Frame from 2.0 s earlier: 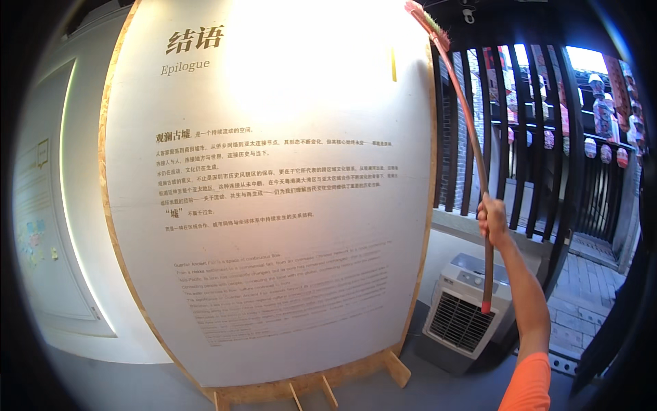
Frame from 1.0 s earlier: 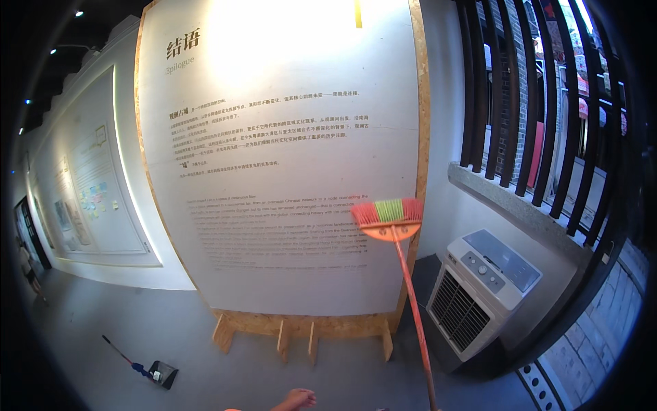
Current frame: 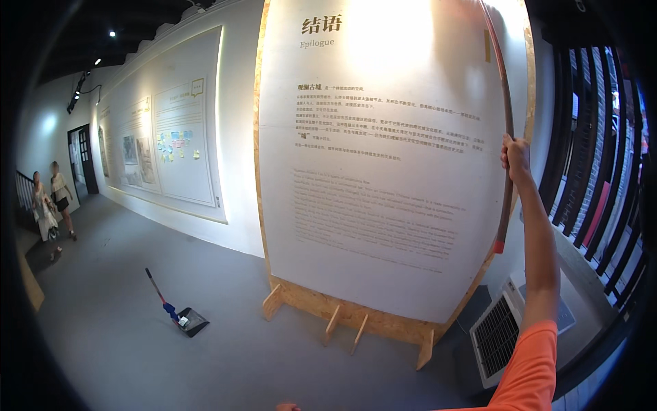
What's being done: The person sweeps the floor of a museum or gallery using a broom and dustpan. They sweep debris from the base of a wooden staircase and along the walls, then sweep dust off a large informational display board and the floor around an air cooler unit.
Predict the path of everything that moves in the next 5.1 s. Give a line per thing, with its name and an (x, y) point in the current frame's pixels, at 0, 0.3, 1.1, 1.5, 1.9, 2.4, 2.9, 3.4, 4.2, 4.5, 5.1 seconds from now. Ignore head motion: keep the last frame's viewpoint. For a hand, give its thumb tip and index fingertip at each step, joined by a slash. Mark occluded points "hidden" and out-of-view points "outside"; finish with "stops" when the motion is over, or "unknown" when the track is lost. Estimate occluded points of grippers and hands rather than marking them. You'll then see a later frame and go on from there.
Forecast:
orange broom with red and green bristles: (503, 72) (465, 104) (376, 368) (364, 362) (354, 329) (449, 359) (365, 342) (362, 97) (369, 301) (376, 356) (336, 355)
left hand: (296, 404)/(298, 406) (278, 403)/(281, 405) (264, 379)/(266, 381) (237, 395)/(238, 396) (253, 394)/(255, 395) (274, 390)/(275, 392) (334, 384)/(335, 387) (270, 394)/(274, 395) (250, 384)/(252, 386) (255, 391)/(256, 393) (256, 406)/(260, 407)
right hand: (504, 133)/(505, 147) (462, 149)/(459, 164) outside outside (393, 376)/(403, 378) outside outside (380, 152)/(380, 165) (369, 393)/(373, 404) outside (368, 393)/(380, 395)

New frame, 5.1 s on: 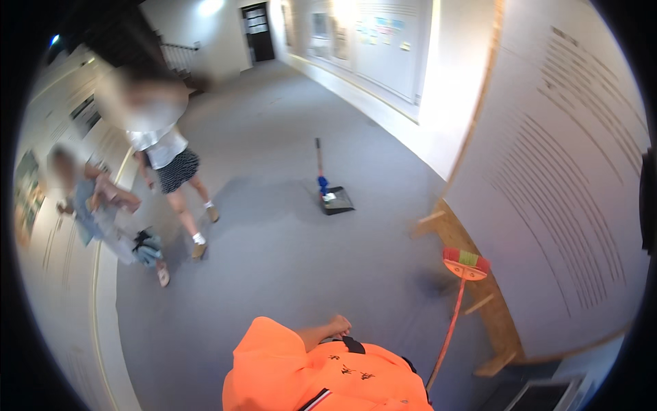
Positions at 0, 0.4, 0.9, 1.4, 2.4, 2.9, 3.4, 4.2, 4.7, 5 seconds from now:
orange broom with red and green bristles: (451, 329) (457, 254) (477, 209) (509, 266) (520, 300) (561, 276) (598, 261) (615, 254) (623, 253) (620, 260)
left hand: (349, 324)/(351, 327) (343, 323)/(346, 327) (371, 291)/(370, 295) (395, 252)/(394, 253) (493, 254)/(492, 257) (543, 270)/(541, 275) (586, 279)/(586, 279) (564, 241)/(564, 245) (559, 248)/(559, 252) (555, 251)/(555, 254)
right hand: (437, 381)/(440, 388) (451, 299)/(459, 300) (504, 262)/(510, 265) (511, 313)/(514, 320) (489, 316)/(484, 322) (526, 294)/(525, 299) (560, 293)/(559, 293) (610, 264)/(611, 267) (612, 266)/(613, 270) (606, 276)/(606, 280)

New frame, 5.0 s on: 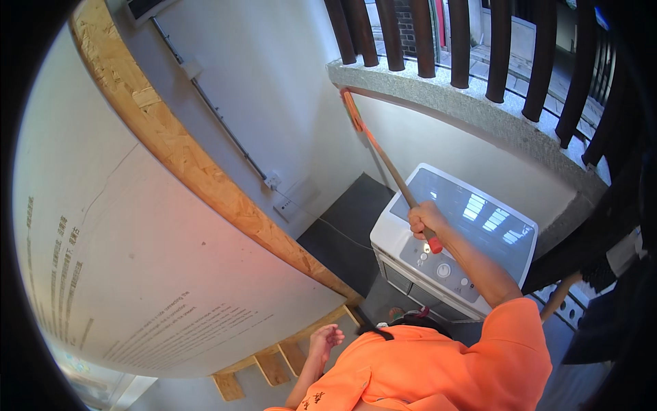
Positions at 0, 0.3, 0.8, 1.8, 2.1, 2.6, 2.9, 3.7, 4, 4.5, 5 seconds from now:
orange broom with red and green bristles: (382, 154) (378, 154) (361, 125) outside (349, 29) (361, 125) (351, 113) (237, 16) (268, 30) (308, 75) (250, 56)
left hand: (330, 328)/(336, 326) (327, 328)/(332, 327) (333, 323)/(335, 327) (325, 336)/(329, 339) (322, 320)/(327, 321) (326, 318)/(331, 319) (321, 317)/(327, 318) (319, 326)/(327, 326) (318, 325)/(327, 326) (319, 323)/(330, 325) (315, 334)/(326, 333)
right hand: (409, 213)/(419, 218) (399, 197)/(408, 201) (439, 218)/(442, 217) (341, 29)/(346, 32) (389, 105)/(393, 106) (416, 219)/(421, 221) (412, 222)/(414, 223) (310, 77)/(317, 79) (362, 116)/(367, 114) (407, 183)/(409, 177) (353, 143)/(349, 125)

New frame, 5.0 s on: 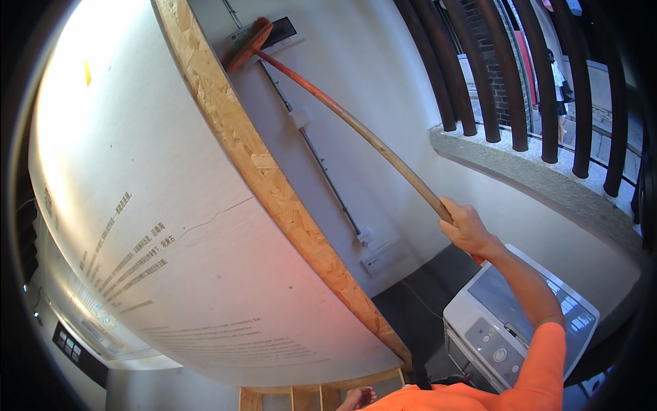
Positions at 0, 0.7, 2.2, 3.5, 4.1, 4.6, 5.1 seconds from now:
orange broom with red and green bristles: (356, 125) (425, 122) (339, 122) (422, 262) (418, 261) (430, 263) (455, 250)
left hand: (361, 385)/(370, 387) (368, 388)/(373, 388) (371, 404)/(376, 402) (379, 402)/(385, 401) (380, 406)/(384, 405) (385, 397)/(390, 395) (388, 395)/(393, 394)
right hand: (444, 222)/(442, 203) (477, 223)/(476, 210) (416, 172)/(410, 159) (510, 256)/(504, 257) (492, 250)/(489, 249) (510, 248)/(506, 245) (538, 226)/(534, 226)

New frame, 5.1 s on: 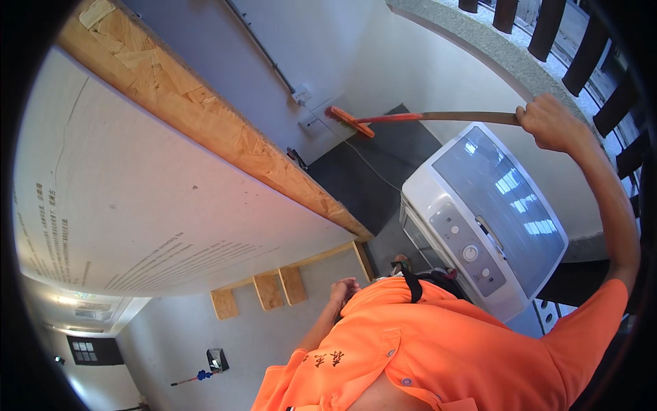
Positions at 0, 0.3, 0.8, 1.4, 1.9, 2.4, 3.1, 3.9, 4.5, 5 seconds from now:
orange broom with red and green bristles: (426, 116) (411, 102) (395, 101) (431, 88) (437, 86) (416, 125) (413, 109) (405, 143) (410, 132) (405, 133)
left hand: (349, 280)/(353, 279) (347, 281)/(351, 280) (339, 291)/(344, 288) (341, 281)/(346, 279) (339, 294)/(343, 292) (342, 297)/(347, 295) (343, 299)/(347, 295) (344, 292)/(348, 288) (343, 300)/(347, 297) (343, 291)/(347, 288)
right hand: (536, 121)/(531, 118) (504, 101)/(502, 102) (477, 91)/(473, 89) (501, 84)/(498, 83) (477, 83)/(473, 83) (441, 122)/(441, 122) (457, 87)/(455, 87) (456, 118)/(455, 119) (446, 133)/(445, 137) (466, 106)/(463, 106)

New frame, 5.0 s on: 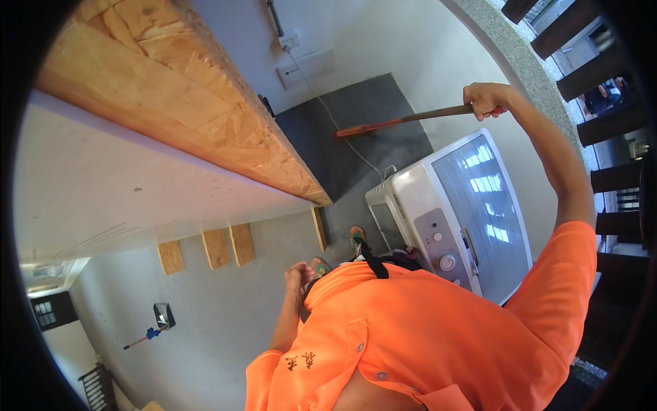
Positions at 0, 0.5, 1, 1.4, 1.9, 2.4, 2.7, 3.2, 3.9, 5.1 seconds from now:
orange broom with red and green bristles: (409, 118) (407, 128) (419, 123) (411, 129) (411, 114) (404, 141) (395, 122) (360, 138) (404, 104) (359, 190)
left hand: (300, 266)/(305, 263) (298, 276)/(302, 273) (299, 271)/(303, 267) (299, 279)/(302, 276) (300, 277)/(304, 274) (301, 279)/(304, 275) (302, 275)/(305, 271) (300, 282)/(304, 278) (302, 281)/(305, 276) (370, 215)/(366, 192)
right hand: (484, 116)/(481, 114) (458, 129)/(457, 127) (495, 121)/(486, 112) (458, 132)/(455, 133) (479, 113)/(476, 109) (476, 124)/(474, 121) (486, 133)/(483, 129) (417, 147)/(417, 145) (459, 122)/(458, 122) (387, 216)/(384, 210)

